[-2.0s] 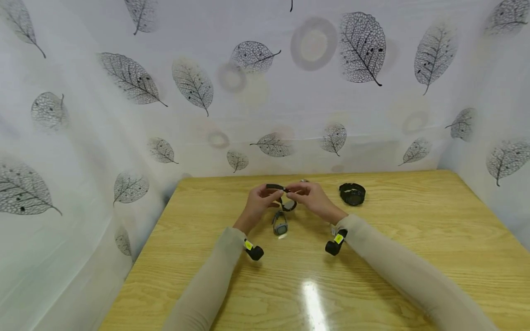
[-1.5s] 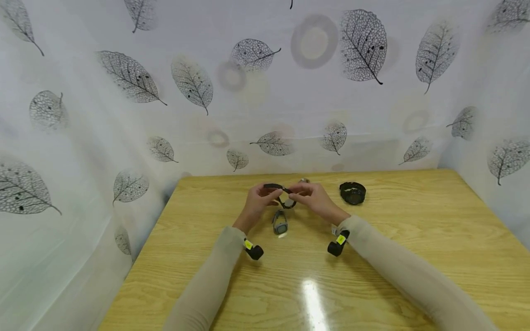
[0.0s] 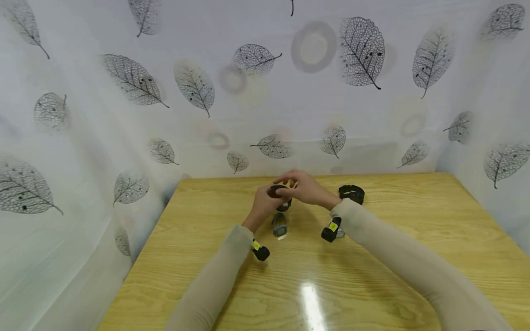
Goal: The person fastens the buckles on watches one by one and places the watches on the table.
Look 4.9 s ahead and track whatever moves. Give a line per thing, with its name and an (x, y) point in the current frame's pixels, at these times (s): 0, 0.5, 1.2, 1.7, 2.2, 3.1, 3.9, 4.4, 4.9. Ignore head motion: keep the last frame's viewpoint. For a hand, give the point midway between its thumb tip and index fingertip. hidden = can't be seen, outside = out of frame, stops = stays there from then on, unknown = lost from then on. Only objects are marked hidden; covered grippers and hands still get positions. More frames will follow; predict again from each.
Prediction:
right hand: (275, 188) (276, 189) (283, 179) (291, 180) (292, 182) (293, 180) (295, 178) (294, 181) (290, 185)

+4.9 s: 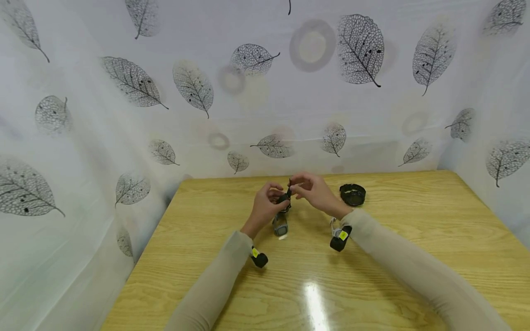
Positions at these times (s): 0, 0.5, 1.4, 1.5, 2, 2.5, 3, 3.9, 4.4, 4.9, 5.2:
right hand: (290, 185) (291, 184) (287, 192) (287, 193) (289, 193) (290, 192) (291, 191) (290, 186) (286, 192) stops

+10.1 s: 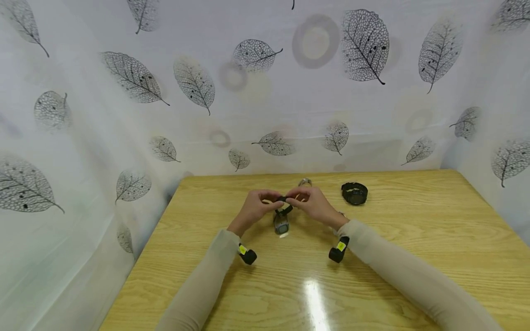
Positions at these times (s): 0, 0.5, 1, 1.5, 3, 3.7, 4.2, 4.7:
black wristwatch with a slim strap: (284, 205) (283, 203) (284, 205) (284, 202) (277, 189) (280, 190) stops
left hand: (283, 200) (283, 198) (284, 200) (283, 197) (271, 183) (273, 185) (274, 188) (276, 189)
right hand: (285, 199) (286, 197) (284, 199) (286, 195) (288, 187) (285, 191) (288, 189) (288, 188)

